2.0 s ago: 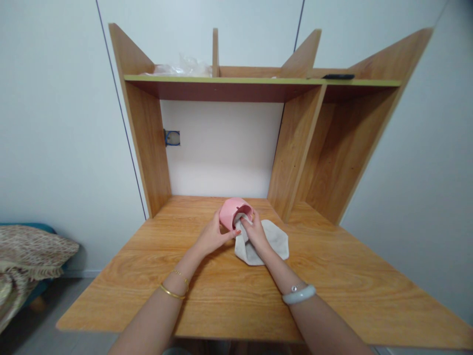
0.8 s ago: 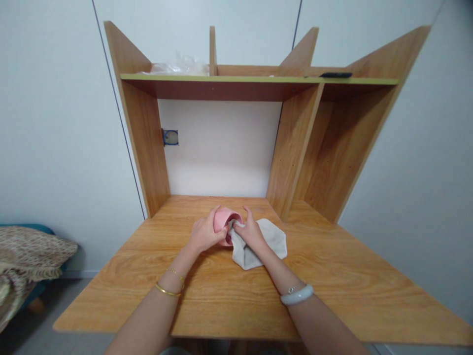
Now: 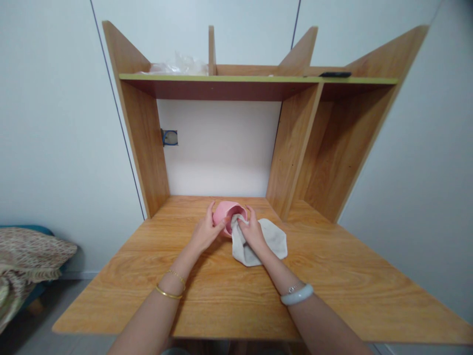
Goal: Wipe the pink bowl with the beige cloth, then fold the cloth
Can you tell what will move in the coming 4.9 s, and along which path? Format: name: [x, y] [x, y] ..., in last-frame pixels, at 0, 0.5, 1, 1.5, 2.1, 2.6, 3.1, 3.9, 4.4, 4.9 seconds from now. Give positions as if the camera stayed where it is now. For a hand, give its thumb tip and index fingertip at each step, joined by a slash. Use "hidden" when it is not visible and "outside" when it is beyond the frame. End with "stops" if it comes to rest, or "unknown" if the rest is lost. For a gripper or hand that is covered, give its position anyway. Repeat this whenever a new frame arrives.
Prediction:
pink faceted bowl: [228, 216] [233, 212] [228, 218] [228, 226] [219, 220] [216, 213] [211, 209] [206, 205] [225, 213] [260, 222]
beige cloth: [259, 242] [259, 240] [258, 242] [261, 244] [258, 240] [255, 243] [246, 243] [221, 232] stops
left hand: [226, 219]/[214, 202] [235, 229]/[225, 214] [230, 229]/[220, 216] [227, 230]/[220, 219] [214, 217]/[212, 219] [205, 209]/[208, 219] [198, 206]/[204, 217] [200, 205]/[208, 212] [225, 216]/[222, 210] [227, 222]/[230, 221]
right hand: [240, 220]/[245, 206] [239, 218]/[243, 209] [238, 222]/[249, 207] [236, 224]/[243, 207] [239, 217]/[246, 205] [248, 224]/[253, 227] [241, 233]/[244, 235] [231, 196]/[224, 206] [239, 220]/[238, 224] [274, 223]/[268, 223]

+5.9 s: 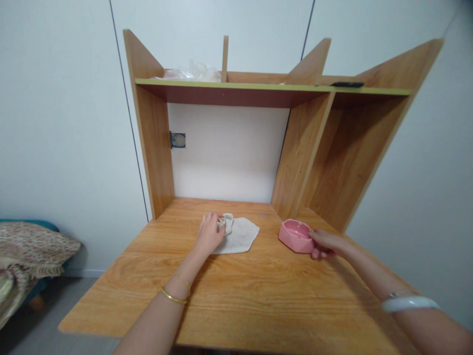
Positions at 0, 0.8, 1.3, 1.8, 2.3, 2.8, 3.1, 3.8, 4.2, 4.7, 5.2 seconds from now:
beige cloth: [235, 235] [232, 235] [233, 236] [235, 218] [246, 201] [251, 195] [245, 199] [245, 236] [239, 251] [235, 250] [233, 237]
left hand: [222, 226]/[224, 220] [216, 223]/[216, 222] [239, 235]/[236, 227] [223, 220]/[221, 211] [206, 205]/[204, 195] [210, 189]/[209, 187] [208, 186]/[208, 185] [197, 229]/[196, 227] [205, 267]/[210, 250] [202, 251]/[203, 250] [202, 221]/[202, 221]
right hand: [305, 235]/[307, 246] [261, 229]/[255, 227] [249, 223]/[247, 225] [242, 194]/[241, 194] [253, 164]/[252, 165] [266, 158]/[266, 158] [266, 163]/[264, 163] [278, 227]/[277, 229] [277, 253]/[276, 256] [268, 248]/[262, 246] [258, 217]/[252, 218]

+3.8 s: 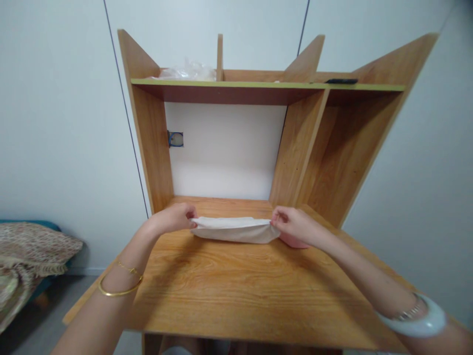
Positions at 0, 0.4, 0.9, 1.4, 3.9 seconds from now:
beige cloth: [235, 230] [233, 245] [230, 245] [228, 233] [218, 242]
left hand: [194, 226]/[194, 225] [202, 263]/[208, 246] [200, 247]/[201, 247] [201, 219]/[200, 218] [219, 211]/[221, 204]
right hand: [274, 223]/[273, 226] [273, 249]/[272, 251] [265, 244]/[259, 242] [255, 215]/[250, 215] [228, 236]/[229, 239]

